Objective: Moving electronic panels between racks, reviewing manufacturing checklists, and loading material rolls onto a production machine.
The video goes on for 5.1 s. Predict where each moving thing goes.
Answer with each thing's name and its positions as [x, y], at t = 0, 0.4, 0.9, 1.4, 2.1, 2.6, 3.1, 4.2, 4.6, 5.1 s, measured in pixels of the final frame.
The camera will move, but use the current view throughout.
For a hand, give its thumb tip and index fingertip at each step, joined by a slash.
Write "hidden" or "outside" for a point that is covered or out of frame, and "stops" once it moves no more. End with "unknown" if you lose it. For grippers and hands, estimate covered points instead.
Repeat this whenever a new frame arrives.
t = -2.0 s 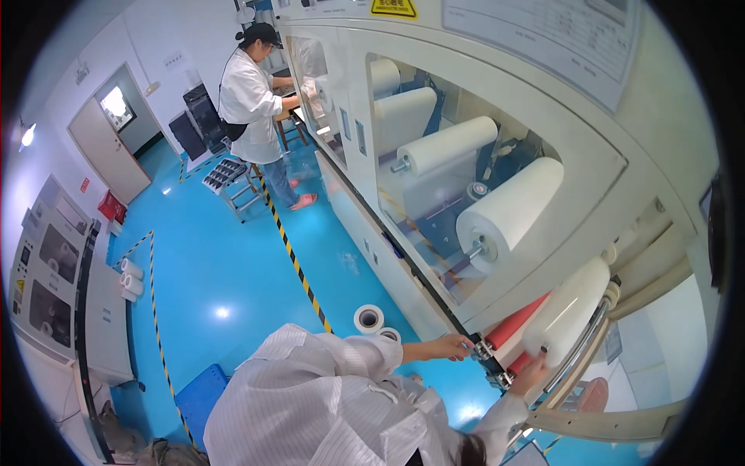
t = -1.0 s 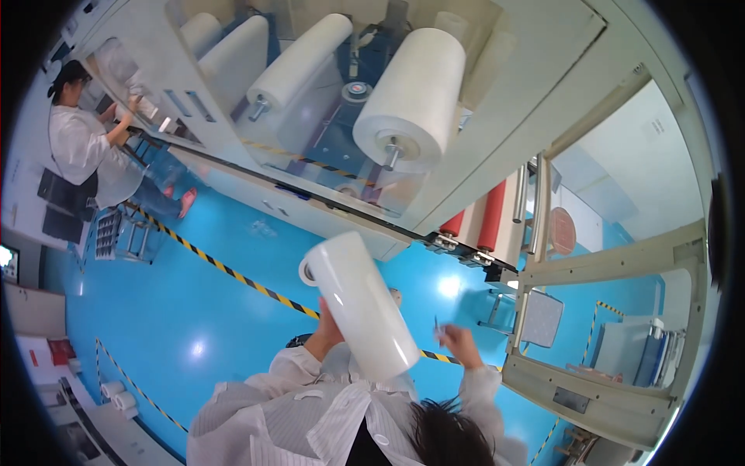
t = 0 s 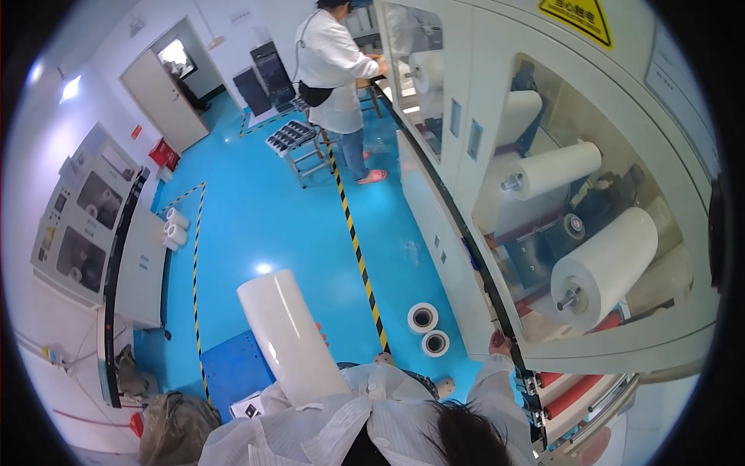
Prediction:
large white film roll: [291, 338] [326, 316] [342, 313] [299, 313] [315, 329] [333, 319] [385, 312] [401, 382] [394, 349] [399, 348]
cream machine door with window: hidden hidden hidden hidden [633, 438] [614, 429] [594, 429] stops
left hand: [290, 317]/[322, 311] [315, 296]/[346, 294] [404, 283]/[434, 299] [347, 299]/[377, 327] [318, 278]/[326, 299] [343, 275]/[347, 292] [378, 271]/[404, 276] [389, 324]/[438, 353] [373, 292]/[405, 306] [376, 326]/[402, 310]
right hand: [508, 335]/[504, 330] [507, 376]/[502, 369] [475, 420]/[471, 413] [490, 458]/[493, 451] [579, 391]/[585, 393] [580, 394]/[589, 393] [426, 356]/[405, 349] [436, 362]/[424, 351] [486, 343]/[478, 335] [412, 385]/[408, 382]

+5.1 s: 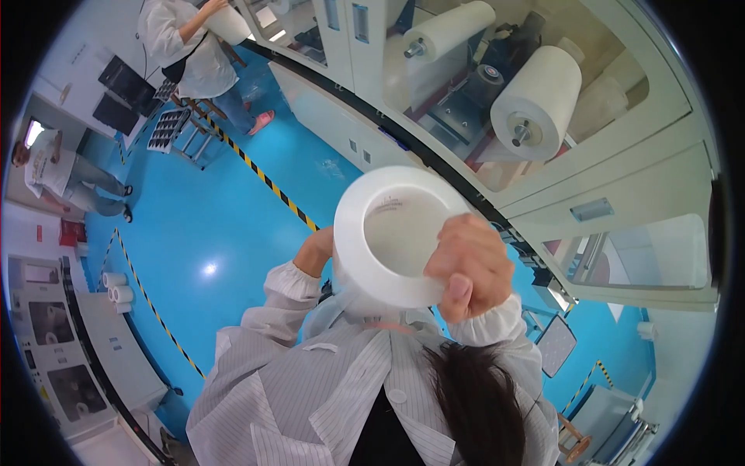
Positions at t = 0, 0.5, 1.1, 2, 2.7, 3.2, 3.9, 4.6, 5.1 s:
large white film roll: [396, 242] [383, 246] [387, 248] [368, 238] [332, 241] [331, 263] [343, 266] [374, 214] [380, 214]
left hand: [353, 239]/[369, 209] [355, 243]/[361, 222] [359, 247]/[363, 229] [354, 247]/[355, 219] [268, 245]/[292, 227] [322, 275]/[321, 251] [330, 273]/[326, 250] [364, 220]/[359, 204] [372, 219]/[364, 207]
right hand: [454, 261]/[439, 265] [414, 252]/[411, 260] unknown

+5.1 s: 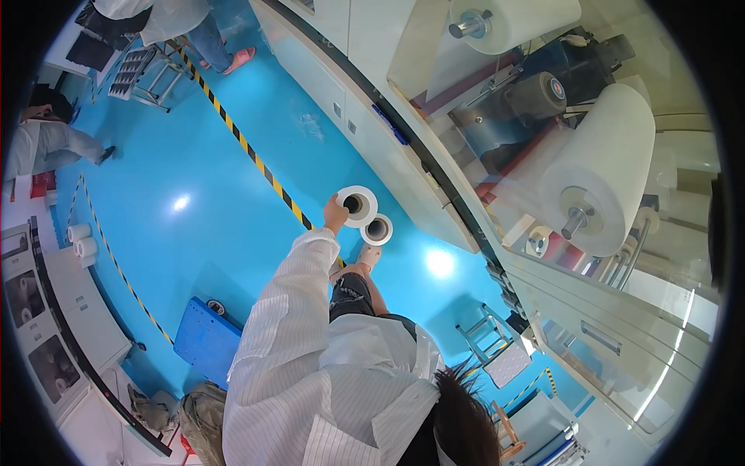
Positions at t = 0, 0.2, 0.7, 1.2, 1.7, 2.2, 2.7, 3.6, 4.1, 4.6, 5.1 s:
clear plastic film scrap: [309, 125] [309, 125] [309, 125] [309, 125] [309, 125] [309, 125] [309, 125] [311, 125] [259, 124] [171, 167] [162, 295]
left hand: [344, 209]/[338, 191] [345, 213]/[336, 199] [320, 257]/[315, 245] [274, 310]/[271, 300] [276, 361]/[275, 351] [213, 248]/[217, 243] [209, 184]/[212, 181] [272, 53]/[274, 44] [253, 114]/[251, 112] [168, 171]/[167, 173] [162, 299]/[155, 300]
right hand: [425, 369]/[424, 369] [426, 358]/[426, 358] [442, 317]/[440, 315] [407, 237]/[410, 223] [372, 234]/[376, 209] [364, 211]/[378, 198] [306, 151]/[321, 136] [301, 138]/[312, 126] [271, 127]/[273, 120] [184, 148]/[181, 146] [164, 290]/[166, 292]

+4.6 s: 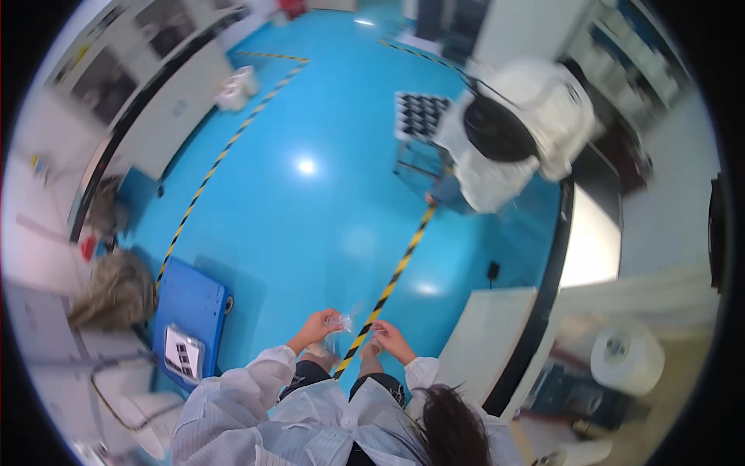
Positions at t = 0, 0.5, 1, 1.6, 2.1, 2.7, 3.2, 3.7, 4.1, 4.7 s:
clear plastic film scrap: [347, 325] [225, 355] [183, 337] [164, 304] [63, 310] hidden hidden hidden hidden hidden
left hand: [342, 329]/[340, 319] [227, 359]/[220, 346] [205, 404]/[202, 402] [211, 419]/[214, 419] [252, 440]/[260, 441] [253, 420]/[260, 420] [254, 463]/[252, 461] outside outside outside
right hand: [370, 337]/[370, 320] [235, 360]/[232, 350] [183, 329]/[188, 327] [160, 297]/[159, 290] [70, 307]/[64, 298] [177, 332]/[178, 330] [168, 377]/[171, 375] [197, 427]/[199, 424] [183, 460]/[185, 459] outside

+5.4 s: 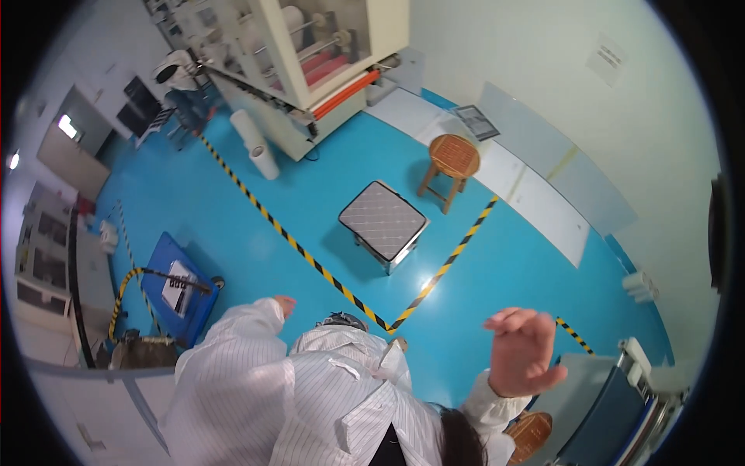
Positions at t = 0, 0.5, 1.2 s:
left hand: [292, 308]/[296, 302] [287, 358]/[292, 347] [339, 309]/[349, 302]
right hand: [564, 371]/[548, 318] [598, 442]/[583, 434] [641, 346]/[635, 351]

